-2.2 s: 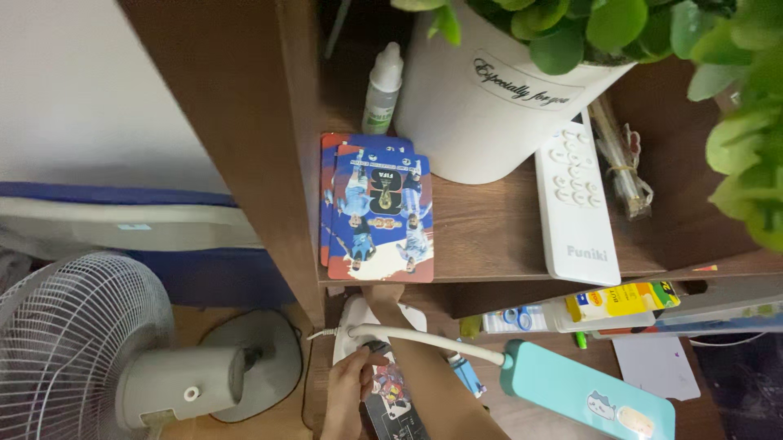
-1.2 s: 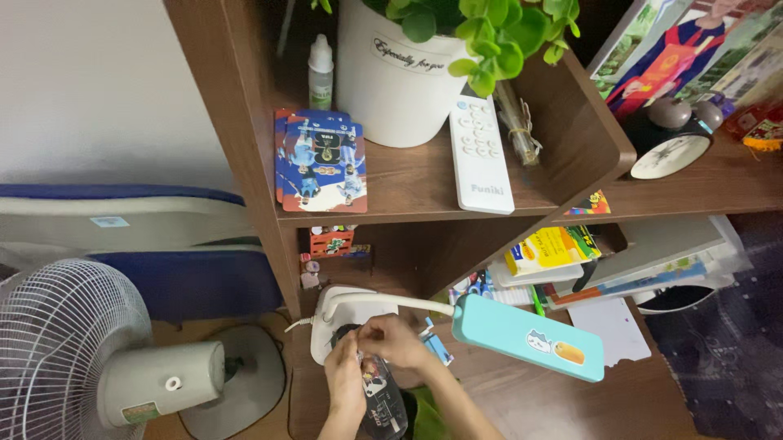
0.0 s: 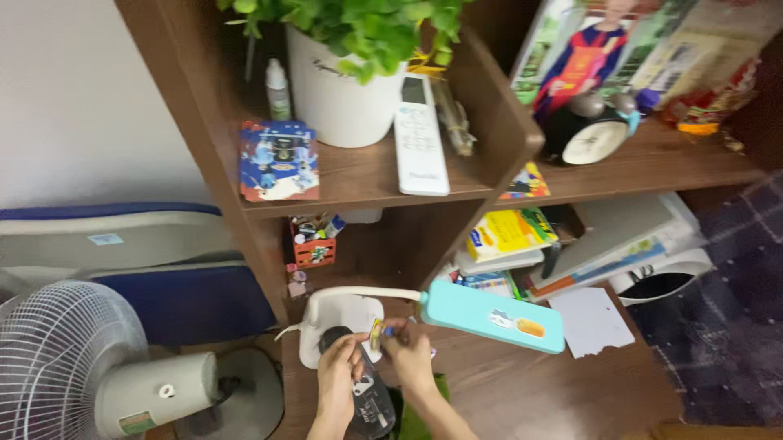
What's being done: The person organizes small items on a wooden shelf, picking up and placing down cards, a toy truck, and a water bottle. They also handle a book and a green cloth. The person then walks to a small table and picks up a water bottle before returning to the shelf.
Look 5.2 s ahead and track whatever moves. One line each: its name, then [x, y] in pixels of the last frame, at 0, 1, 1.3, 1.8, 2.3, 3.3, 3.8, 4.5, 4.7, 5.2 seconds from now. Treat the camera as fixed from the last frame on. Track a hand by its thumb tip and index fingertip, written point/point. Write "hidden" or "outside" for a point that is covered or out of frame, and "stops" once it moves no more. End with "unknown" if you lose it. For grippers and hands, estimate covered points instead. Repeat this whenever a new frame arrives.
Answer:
small yellow and blue card: [380, 331] [493, 406] [489, 399] [486, 390] [491, 396] [543, 167] [518, 178] stops
left hand: [349, 339]/[365, 339] [442, 367]/[440, 400] [439, 364]/[442, 392] [439, 363]/[444, 390] [443, 362]/[456, 342] [456, 372]/[474, 377] [356, 351]/[381, 362] [351, 342]/[366, 358] [350, 337]/[362, 352] [353, 335]/[365, 352]
right hand: [386, 338]/[387, 324] [519, 386]/[501, 392] [519, 384]/[501, 388] [516, 380]/[498, 376] [508, 417]/[510, 404] [551, 182]/[558, 160] [436, 376]/[434, 365] [357, 269]/[369, 271] [357, 265]/[369, 264] [345, 244]/[354, 239]

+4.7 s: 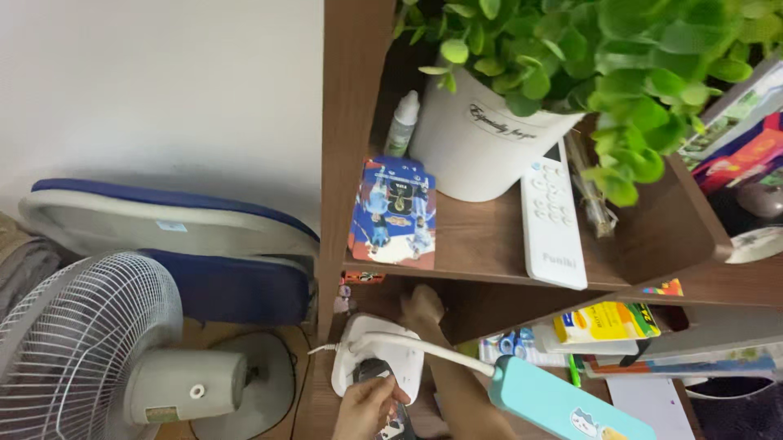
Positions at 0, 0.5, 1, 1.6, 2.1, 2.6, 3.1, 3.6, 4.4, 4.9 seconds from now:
left hand: [391, 378]/[401, 398] [396, 378]/[406, 400] [394, 376]/[406, 398] [394, 379]/[405, 404] [404, 395]/[414, 418] [387, 386]/[400, 408] [403, 404]/[410, 416] [375, 422]/[386, 424] [395, 424]/[413, 411] outside
right hand: [403, 289]/[414, 290] [401, 271]/[411, 266] [394, 263]/[408, 254] [397, 302]/[397, 299] [429, 311]/[430, 310] [421, 318]/[418, 318] [414, 420]/[414, 417] [410, 316]/[409, 314] [388, 327]/[391, 315] [542, 404]/[548, 393]

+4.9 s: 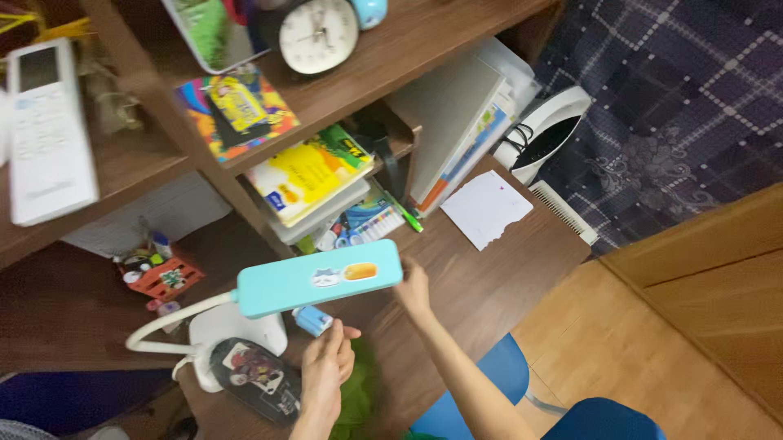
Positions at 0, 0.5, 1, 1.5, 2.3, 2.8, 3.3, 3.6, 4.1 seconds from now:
green pen: [405, 214] [405, 214] [403, 288] [210, 394] hidden hidden hidden [117, 269] [117, 269]
bunch of small scraps: [301, 376] [359, 340] [328, 351] [288, 363] [214, 385] [216, 376] [216, 379] [230, 376] [278, 368]
left hand: [336, 324]/[356, 334] [359, 322]/[373, 326] [341, 352]/[339, 328] [256, 373]/[255, 358] [212, 381]/[221, 360] [217, 370]/[223, 349] [213, 375]/[220, 354] [227, 373]/[235, 359] [278, 367]/[287, 347]
right hand: [389, 269]/[393, 257] [411, 237]/[421, 222] [415, 296]/[412, 293] [255, 387]/[252, 374] [114, 219]/[95, 209] [129, 235]/[121, 222] [126, 254]/[114, 237] [88, 396]/[98, 366] [203, 384]/[195, 329]

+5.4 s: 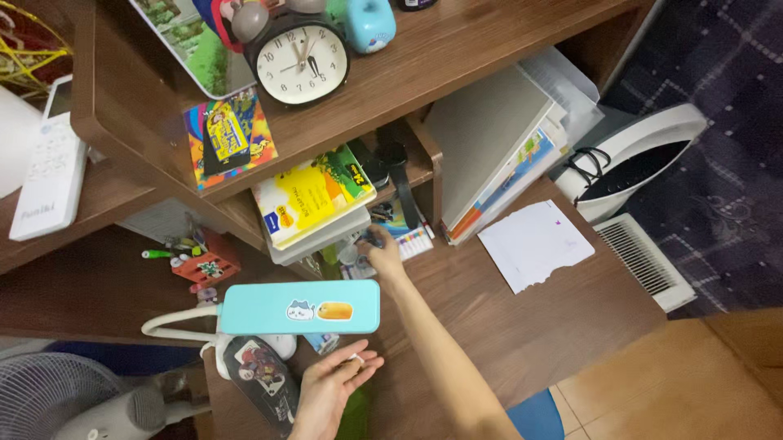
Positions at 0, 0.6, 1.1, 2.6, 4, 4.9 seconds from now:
white plastic packet: [355, 254] [372, 247] [387, 333] stops
bunch of small scraps: [355, 361] [348, 365] [346, 371] [270, 369] [204, 374] [215, 370]
left hand: [355, 361]/[365, 346] [347, 367]/[356, 352] [346, 371]/[356, 357] [270, 368]/[282, 350] [201, 370]/[213, 357] [212, 368]/[225, 355]
right hand: [360, 246]/[365, 229] [406, 236]/[397, 236] [366, 263]/[378, 244] [352, 300]/[359, 297] [151, 242]/[160, 236] [151, 255]/[157, 245]

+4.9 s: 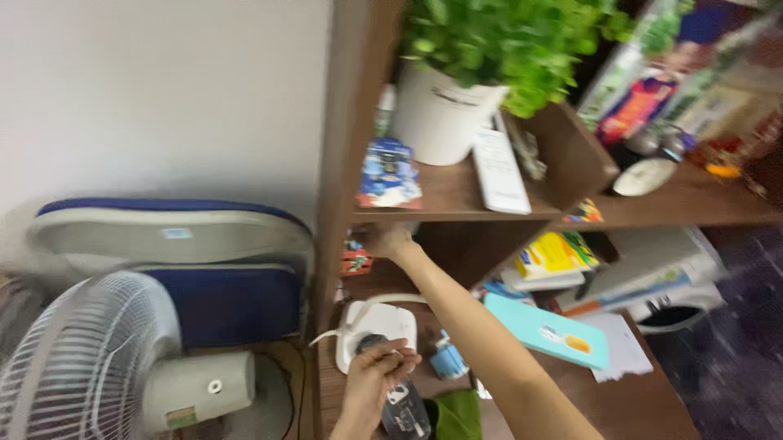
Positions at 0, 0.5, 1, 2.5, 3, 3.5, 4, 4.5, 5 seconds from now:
toy brick truck: hidden hidden hidden [667, 381] [668, 359] [670, 322] [678, 310] [684, 313] [747, 177]
bunch of small scraps: [394, 357] [439, 375] [417, 379] hidden [626, 362] [627, 330] [633, 334] [645, 341] [630, 346]
left hand: [395, 353]/[404, 346] [440, 373]/[448, 365] [419, 374]/[428, 366] [647, 388]/[637, 371] [662, 373]/[662, 345] [664, 334]/[653, 320] [647, 299]/[646, 316] [656, 305]/[668, 330] [633, 310]/[658, 335]
right hand: [354, 232]/[354, 225] [487, 431]/[471, 426] [500, 277]/[512, 273] [709, 422]/[726, 354] [672, 387]/[680, 346] [689, 345]/[675, 318] [735, 332]/[716, 283] [704, 334]/[698, 292] [742, 196]/[767, 169]

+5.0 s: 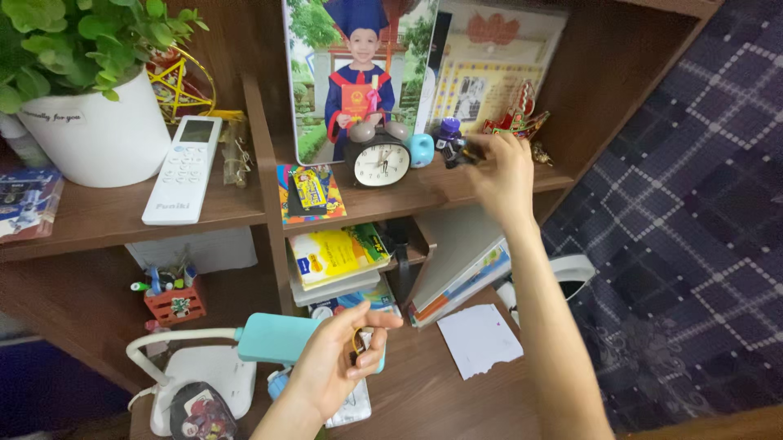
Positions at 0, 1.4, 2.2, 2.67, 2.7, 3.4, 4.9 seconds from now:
toy brick truck: [458, 150] [458, 144] [479, 142] stops
bunch of small scraps: [360, 343] [356, 346] [359, 340] [376, 396] [376, 404] [343, 425] [321, 428]
left hand: [360, 304]/[393, 326] [360, 310]/[389, 328] [364, 311]/[386, 326] [389, 363]/[405, 399] [392, 372]/[405, 411] [358, 396]/[367, 426] [330, 400]/[343, 420]
right hand: [465, 169]/[471, 139] [468, 159]/[475, 142] [488, 151]/[502, 138] [482, 207]/[483, 202] [472, 227]/[470, 223] [347, 303]/[353, 282] [371, 299]/[366, 279]

